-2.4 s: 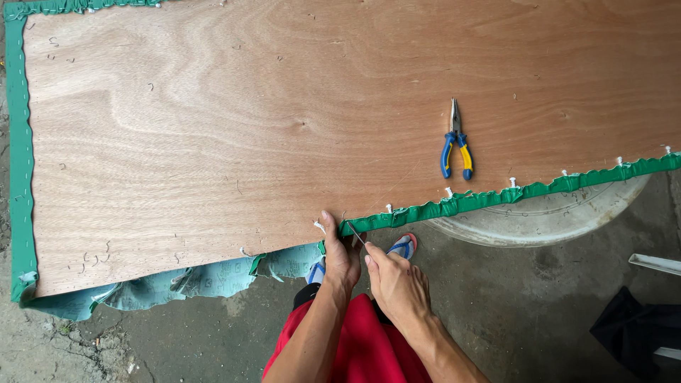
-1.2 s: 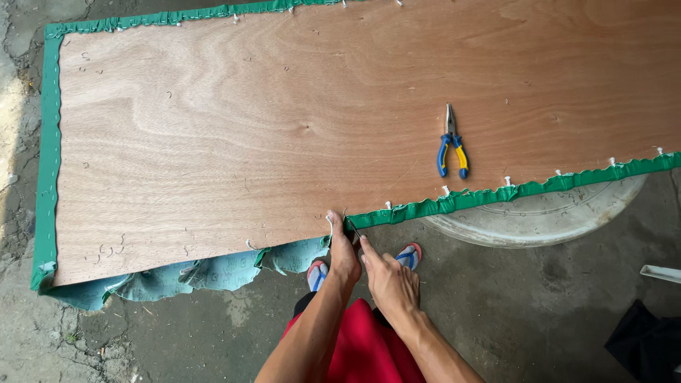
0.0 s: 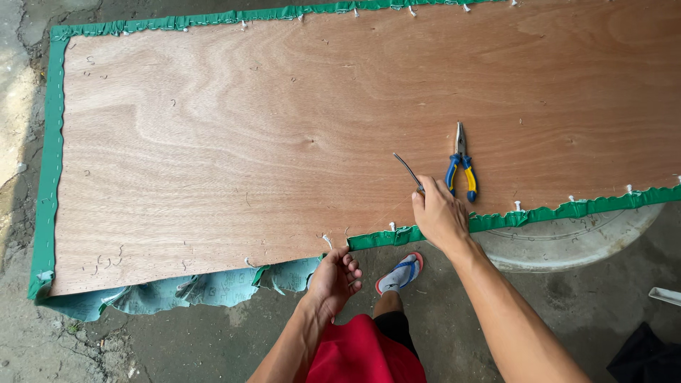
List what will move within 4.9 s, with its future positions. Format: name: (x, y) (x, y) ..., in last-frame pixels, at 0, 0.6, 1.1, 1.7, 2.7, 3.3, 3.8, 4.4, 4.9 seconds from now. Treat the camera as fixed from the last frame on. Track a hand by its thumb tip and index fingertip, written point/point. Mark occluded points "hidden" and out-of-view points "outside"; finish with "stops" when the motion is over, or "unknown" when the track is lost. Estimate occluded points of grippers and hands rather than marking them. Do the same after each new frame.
blue and yellow needle-nose pliers: (461, 162) (459, 157) (455, 197) (384, 282) (372, 284) (364, 283) (366, 283) (378, 283) (402, 289)
bent screwdriver with dark handle: (418, 185) (403, 182) stops
green upholstery fabric: (320, 263) (322, 260) (333, 259) (330, 263) (326, 272) (332, 271) (338, 272) stops
left hand: (345, 249)/(342, 263) (343, 240)/(360, 257) (357, 245)/(362, 260) (352, 250)/(354, 264) (351, 254)/(352, 273) (350, 270)/(354, 291) (354, 275)/(352, 298) (352, 272)/(352, 294) (365, 250)/(376, 271)
right hand: (415, 194)/(421, 176) (440, 172)/(468, 146) (466, 205)/(442, 190) (390, 297)/(372, 276) (371, 295)/(376, 270) (363, 303)/(356, 291) (371, 305)/(382, 271) (366, 288)/(364, 275) (396, 306)/(404, 278)

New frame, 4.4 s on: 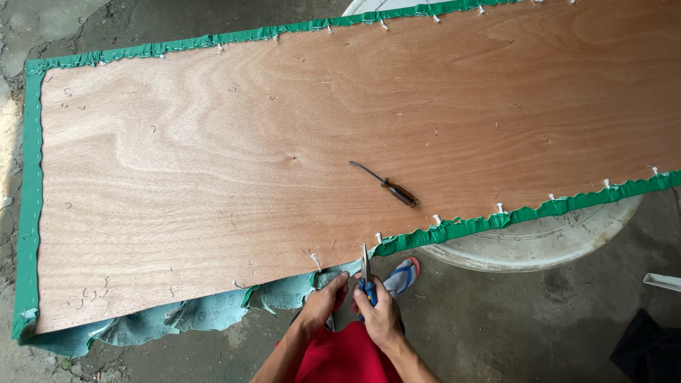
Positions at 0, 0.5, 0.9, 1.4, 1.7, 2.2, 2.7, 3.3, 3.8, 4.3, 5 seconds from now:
blue and yellow needle-nose pliers: (367, 284) (393, 288) (384, 278) (385, 295) (395, 301) (398, 291) (395, 288) (411, 287) (405, 289) (398, 285) (427, 273)
green upholstery fabric: (328, 277) (330, 278) (330, 276) (326, 275) (331, 273) (326, 277) (331, 278) (338, 275) (339, 278) (342, 280) (342, 273)
left hand: (342, 276)/(344, 297) (352, 253)/(365, 272) (351, 254)/(364, 273) (345, 246)/(360, 271) (361, 261)/(365, 272) (354, 262)/(357, 273) (361, 271)/(362, 285) (360, 278)/(356, 293) (352, 285)/(353, 303) (359, 287)/(356, 312) (380, 280)/(384, 269)
right hand: (356, 290)/(354, 278) (388, 306)/(394, 277) (383, 295)/(394, 270) (390, 292)/(371, 287) (388, 316)/(383, 292) (394, 309)/(382, 286) (386, 295)/(376, 285) (401, 304)/(403, 281) (403, 308)/(389, 284) (390, 292)/(392, 280) (419, 288)/(409, 266)

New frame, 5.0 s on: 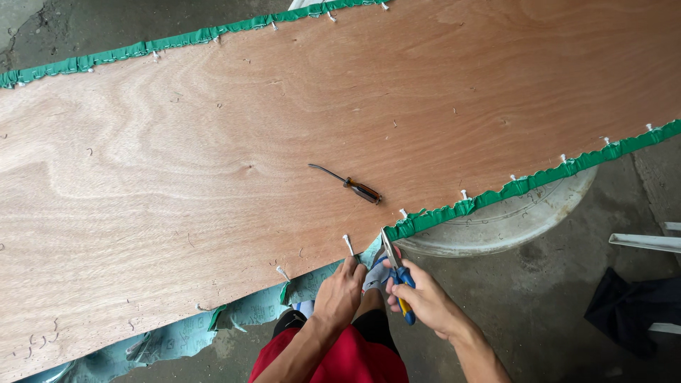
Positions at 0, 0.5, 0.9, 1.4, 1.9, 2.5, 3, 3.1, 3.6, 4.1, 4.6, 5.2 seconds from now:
blue and yellow needle-nose pliers: (399, 273) (408, 266) (402, 271) (401, 269) (389, 280) (416, 268) (400, 184) (410, 189) stops
bent screwdriver with dark handle: (349, 183) (349, 183) (349, 183) (349, 183) (349, 183) (349, 183) (349, 183) (351, 189) (388, 267) stops
green upholstery fabric: (316, 282) (316, 277) (320, 282) (323, 280) (321, 279) (330, 282) (323, 280) stops
left hand: (356, 284)/(360, 272) (383, 268)/(370, 247) (372, 244)/(368, 244) (372, 243)/(370, 241) (368, 242)/(370, 241) (391, 289)/(389, 279) (361, 272)/(359, 285) (354, 269)/(348, 274) (357, 268)/(364, 283) (332, 252)/(344, 263) (338, 253)/(351, 264) (362, 260)/(356, 259)
right hand: (394, 288)/(383, 267) (408, 283)/(398, 266) (402, 284)/(382, 272) (390, 281)/(384, 273) (383, 296)/(374, 284) (406, 282)/(402, 260) (389, 200)/(401, 170) (370, 201)/(379, 174) (395, 272)/(396, 266) (398, 267)/(399, 270) (398, 269)/(395, 271) (397, 272)/(392, 260)

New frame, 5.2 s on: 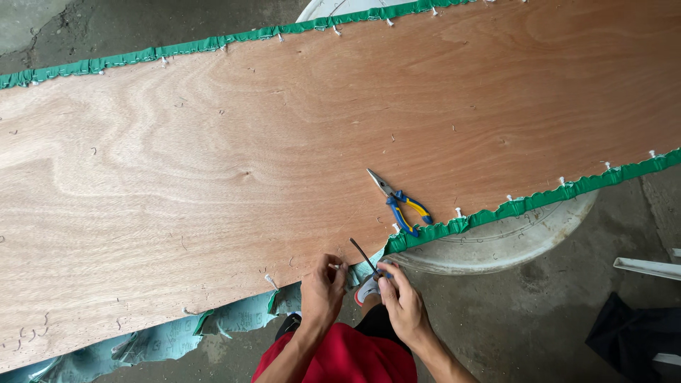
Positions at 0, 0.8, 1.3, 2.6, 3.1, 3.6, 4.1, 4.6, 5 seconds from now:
blue and yellow needle-nose pliers: (397, 200) (390, 196) (377, 247) (359, 291) (354, 281) (387, 282) (447, 217) (434, 175) (435, 170)
bent screwdriver with dark handle: (377, 273) (309, 218) (309, 218) (309, 218) (309, 218) (309, 218) (320, 222) (382, 227) (433, 264)
green upholstery fabric: (295, 297) (294, 290) (295, 292) (290, 293) (291, 291) (293, 292) (320, 285) stops
left hand: (346, 266)/(340, 264) (337, 268)/(340, 274) (335, 268)/(342, 278) (333, 273)/(337, 280) (333, 275)/(338, 284) (341, 275)/(331, 278) (329, 225)/(318, 215) (394, 214)/(386, 222) (422, 256)/(419, 271)
right hand: (381, 280)/(378, 266) (387, 217)/(407, 188) (380, 254)/(375, 261) (371, 309)/(345, 298) (356, 297)/(347, 293) (385, 301)/(373, 290) (445, 232)/(458, 211) (433, 190)/(436, 169) (443, 276)/(439, 252)

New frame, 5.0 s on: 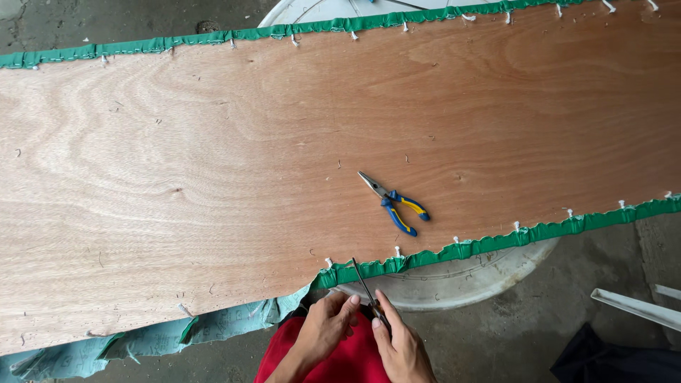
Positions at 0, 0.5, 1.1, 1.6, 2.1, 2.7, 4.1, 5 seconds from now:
bent screwdriver with dark handle: (373, 303) (365, 305) (358, 297) (361, 296) (355, 287) (358, 286) (348, 287) (351, 289)
left hand: (357, 296)/(355, 310) (364, 297)/(372, 310) (357, 284)/(364, 297) (329, 250)/(324, 253) (337, 198)/(338, 169) stops
right hand: (376, 321)/(379, 292) (364, 336)/(369, 302) (355, 324)/(363, 291) (362, 324)/(365, 292) (351, 308)/(362, 275) (354, 314)/(360, 284) (347, 318)/(350, 284) (347, 313)/(351, 284)

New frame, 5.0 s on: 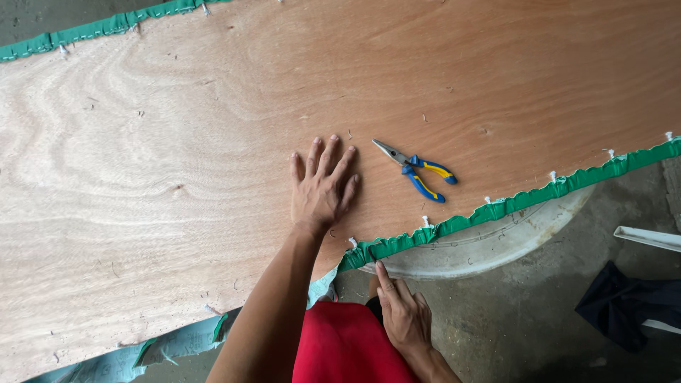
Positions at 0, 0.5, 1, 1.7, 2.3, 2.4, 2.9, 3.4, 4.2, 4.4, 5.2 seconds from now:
blue and yellow needle-nose pliers: (412, 167) (412, 167) (412, 167) (412, 167) (412, 167) (412, 167) (412, 167) (412, 167) (412, 167) (412, 167) (397, 270)
bent screwdriver with dark handle: (379, 268) (371, 277) (363, 277) (360, 280) (364, 272) (363, 275) (362, 276) (361, 277) (408, 225) (375, 182) (343, 200)
green upholstery fabric: (225, 324) (225, 324) (225, 324) (225, 324) (225, 324) (225, 324) (225, 324) (225, 324) (260, 331) (260, 327) (251, 329)
left hand: (355, 178)/(350, 146) (354, 177)/(349, 145) (353, 178)/(347, 146) (353, 177)/(347, 146) (351, 176)/(345, 145) (352, 177)/(346, 146) (353, 179)/(347, 149) (354, 177)/(347, 147) (357, 276)/(348, 276) (354, 285)/(344, 286) (343, 252)/(336, 235)
right hand: (380, 293)/(380, 263) (377, 304)/(374, 273) (360, 296)/(365, 265) (364, 305)/(363, 276) (368, 286)/(364, 266) (369, 292)/(365, 269) (364, 303)/(362, 271) (355, 297)/(359, 263) (404, 238)/(406, 208) (376, 197)/(373, 166) (402, 281)/(388, 274)

